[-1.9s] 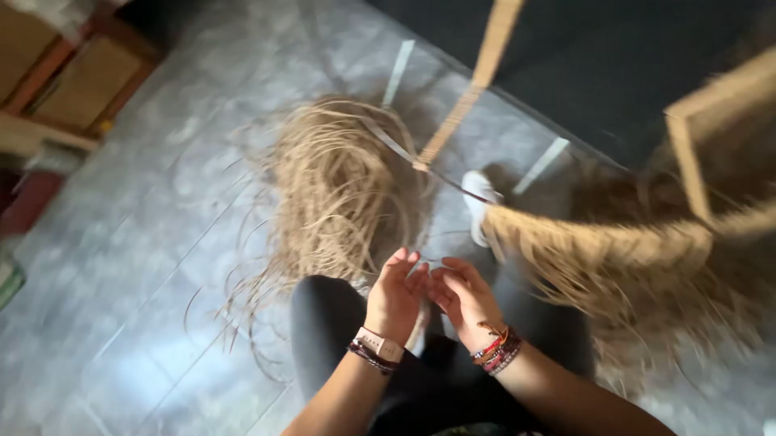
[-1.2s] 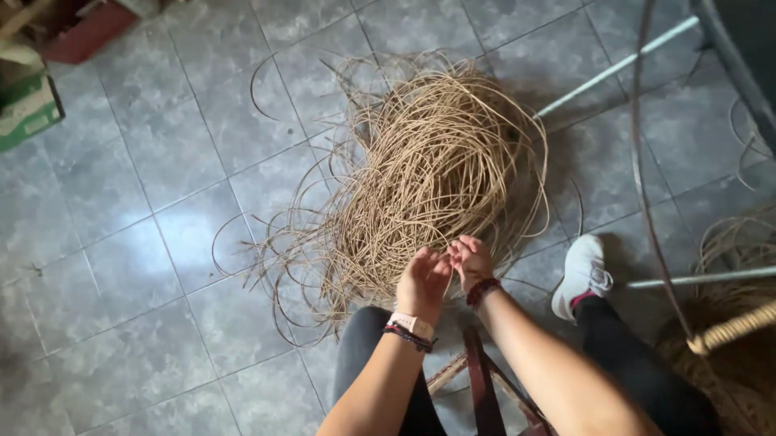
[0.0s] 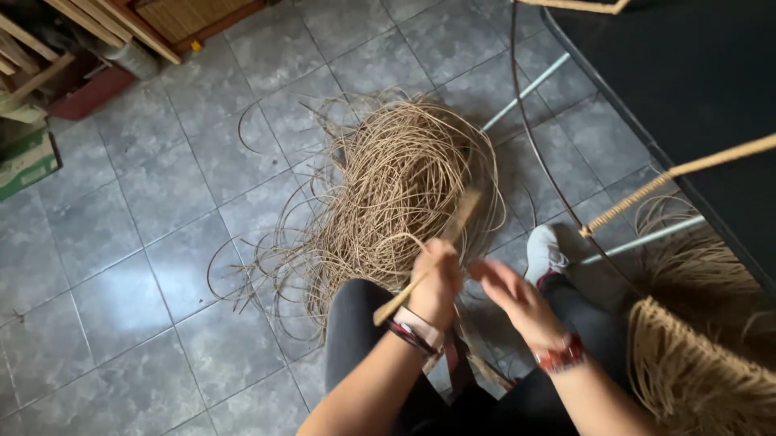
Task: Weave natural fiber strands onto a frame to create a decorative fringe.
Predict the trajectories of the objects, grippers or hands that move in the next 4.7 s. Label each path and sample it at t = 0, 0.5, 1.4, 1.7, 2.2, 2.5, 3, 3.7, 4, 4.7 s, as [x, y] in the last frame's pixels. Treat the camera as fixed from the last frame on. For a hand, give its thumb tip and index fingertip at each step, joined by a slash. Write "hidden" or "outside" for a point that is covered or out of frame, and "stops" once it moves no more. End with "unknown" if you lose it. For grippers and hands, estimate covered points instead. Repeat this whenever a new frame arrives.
tan fiber strand: [427, 271] [498, 285] [565, 330] [571, 323] [595, 343] [581, 384] [599, 374] [591, 368] [541, 313] [589, 333]
left hand: [438, 243]/[452, 251] [492, 281]/[496, 252] [556, 368]/[544, 368] [556, 301]/[577, 305] [584, 377]/[572, 368] [538, 344]/[557, 348] [585, 395]/[582, 397] [564, 379]/[563, 384] [558, 305]/[587, 316] [598, 340]/[621, 334]
right hand: [485, 282]/[478, 258] [505, 288]/[501, 303] [582, 349]/[568, 360] [563, 363]/[560, 385] [625, 332]/[568, 311] [640, 329]/[619, 344] [656, 345]/[600, 310] [624, 345]/[601, 330] [531, 387]/[525, 402] [589, 355]/[575, 369]

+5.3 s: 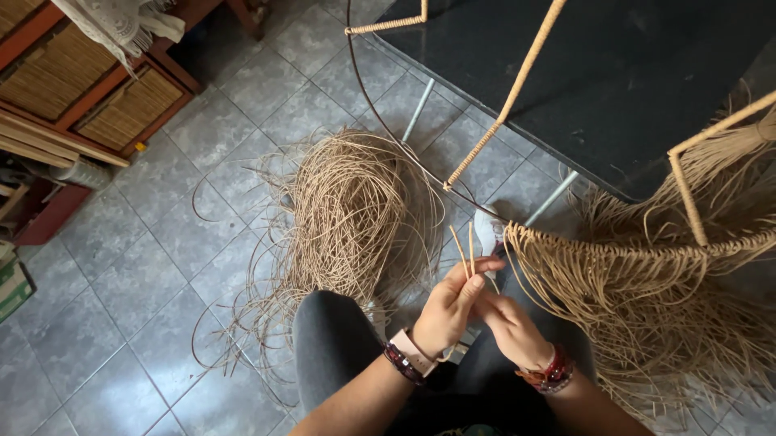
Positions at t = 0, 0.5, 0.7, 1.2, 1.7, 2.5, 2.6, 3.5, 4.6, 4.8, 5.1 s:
tan fiber strand: [473, 276] [485, 294] [495, 295] [513, 285] [516, 303] [508, 285] [504, 298] [505, 291] [467, 212] [470, 181] [451, 198]
left hand: [480, 276]/[500, 264] [423, 238]/[448, 245] [434, 247]/[452, 292] [476, 273]/[472, 270] [496, 305]/[484, 303] [450, 286]/[447, 250] [503, 325]/[503, 255] [487, 294]/[479, 293] [470, 246]/[472, 246] [461, 235]/[478, 208] [478, 234]/[475, 217]
right hand: [476, 298]/[459, 296] [517, 315]/[516, 330] [530, 315]/[530, 329] [556, 321]/[566, 334] [547, 315]/[548, 319] [558, 301]/[560, 307] [516, 305]/[521, 306] [536, 301]/[516, 279] [512, 224]/[506, 216] [508, 198]/[510, 194] [492, 216]/[492, 211]

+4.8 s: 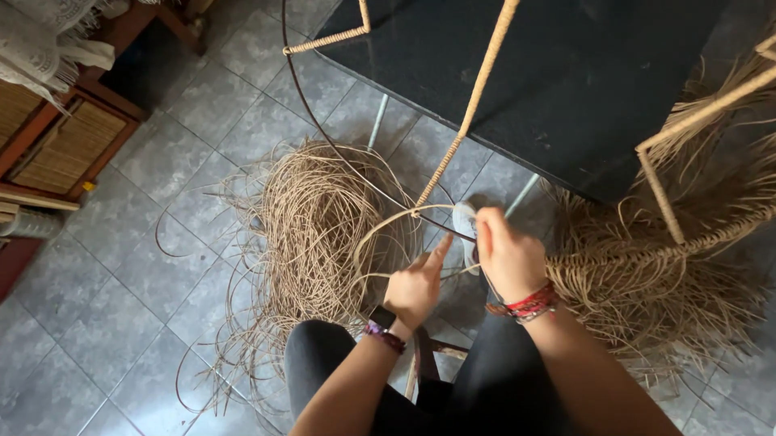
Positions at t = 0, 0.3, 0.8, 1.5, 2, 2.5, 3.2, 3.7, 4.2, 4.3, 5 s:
tan fiber strand: [439, 208] [422, 223] [477, 263] [478, 266] [473, 278] [477, 283] [475, 282] [476, 279] [474, 278] [476, 277] [486, 269]
left hand: [437, 265]/[451, 236] [455, 255]/[450, 238] [458, 313]/[463, 301] [468, 291]/[470, 278] [466, 296]/[454, 286] [477, 362]/[470, 374] [480, 356]/[467, 373] [469, 310]/[468, 330] [479, 288]/[478, 312] [470, 332]/[465, 344] [474, 266]/[472, 266]
right hand: [480, 224]/[481, 220] [466, 242]/[465, 237] [473, 305]/[465, 278] [478, 276]/[474, 281] [474, 279]/[475, 277] [479, 280]/[472, 277] [480, 271]/[475, 277] [477, 281]/[475, 281] [479, 280]/[477, 278] [475, 279]/[472, 275] [482, 288]/[479, 277]

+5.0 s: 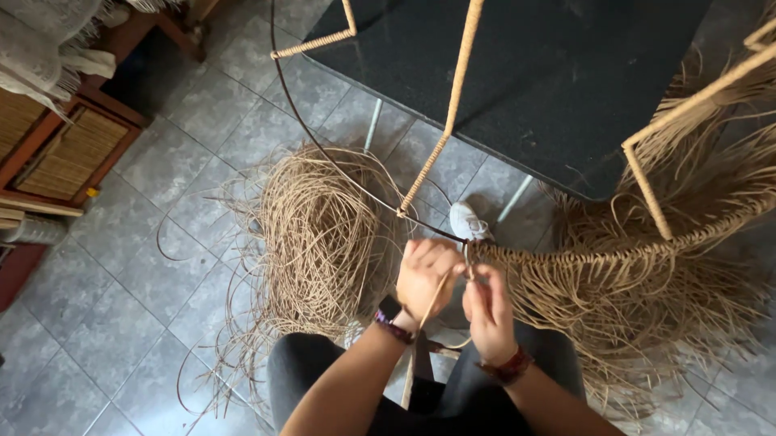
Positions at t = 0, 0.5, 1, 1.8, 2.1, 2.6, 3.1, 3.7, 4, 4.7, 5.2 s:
tan fiber strand: [466, 264] [466, 242] [468, 257] [466, 272] [480, 303] [454, 257] stops
tan fiber strand: hidden hidden hidden hidden hidden hidden hidden [312, 296] [303, 298] [366, 302] [338, 305]
left hand: [462, 262]/[461, 263] [454, 188]/[454, 195] [441, 202]/[452, 206] [488, 275]/[494, 275] [481, 298]/[490, 290] [299, 277]/[306, 266] [272, 286]/[279, 277] [269, 272]/[272, 267] [289, 301]/[307, 317] [378, 344]/[388, 361] [303, 319]/[334, 326]
right hand: [471, 285]/[468, 274] [473, 280]/[461, 284] [475, 294]/[462, 295] [454, 239]/[457, 235] [454, 240]/[454, 224] [351, 276]/[345, 268] [344, 246]/[354, 248] [346, 304]/[345, 301] [324, 314]/[331, 287] [369, 295]/[352, 307] [410, 318]/[402, 314]

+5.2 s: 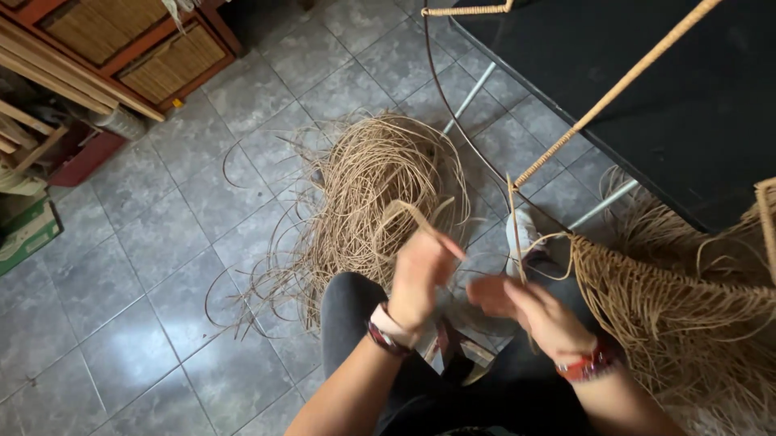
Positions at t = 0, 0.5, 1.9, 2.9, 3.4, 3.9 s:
tan fiber strand: [451, 248] [461, 259] [449, 255] [523, 292] [516, 284] [527, 287]
left hand: [436, 245]/[459, 261] [407, 228]/[419, 232] [443, 241]/[462, 255] [516, 241]/[548, 254] [531, 266]/[562, 290] [517, 253]/[533, 277]
right hand: [510, 283]/[494, 280] [497, 295]/[489, 308] [488, 277]/[467, 275] [510, 315]/[497, 328] [507, 327]/[493, 311] [542, 318]/[529, 302]

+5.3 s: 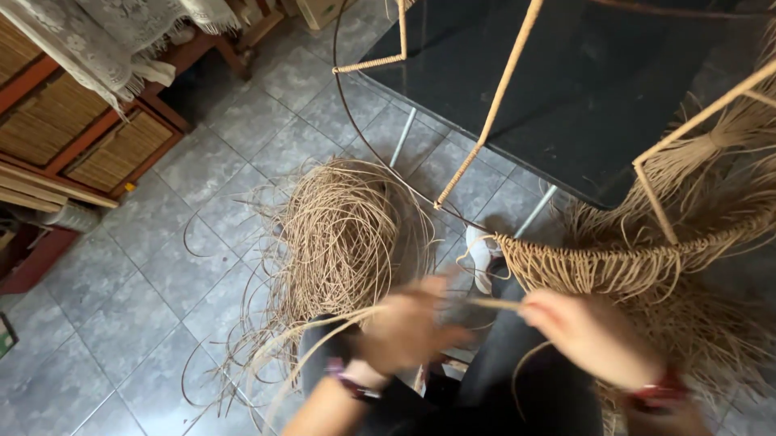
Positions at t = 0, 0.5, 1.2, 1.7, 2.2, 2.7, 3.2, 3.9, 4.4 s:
tan fiber strand: [491, 303] [485, 315] [487, 300] [476, 267] [453, 206] [481, 257] [489, 247] [481, 254] [480, 259]
left hand: [462, 322]/[443, 282] [477, 333]/[458, 304] [459, 301]/[449, 305] [451, 258]/[448, 246] [452, 248]/[466, 214] [467, 284]/[465, 286] [493, 231]/[486, 230] [490, 280]/[478, 281] [490, 315]/[488, 321]
right hand: [531, 316]/[533, 319] [511, 319]/[513, 319] [525, 305]/[504, 292] [509, 273]/[501, 270] [487, 217]/[489, 216] [481, 278]/[472, 267] [496, 255]/[502, 248] [490, 265]/[485, 268] [485, 256]/[486, 257]

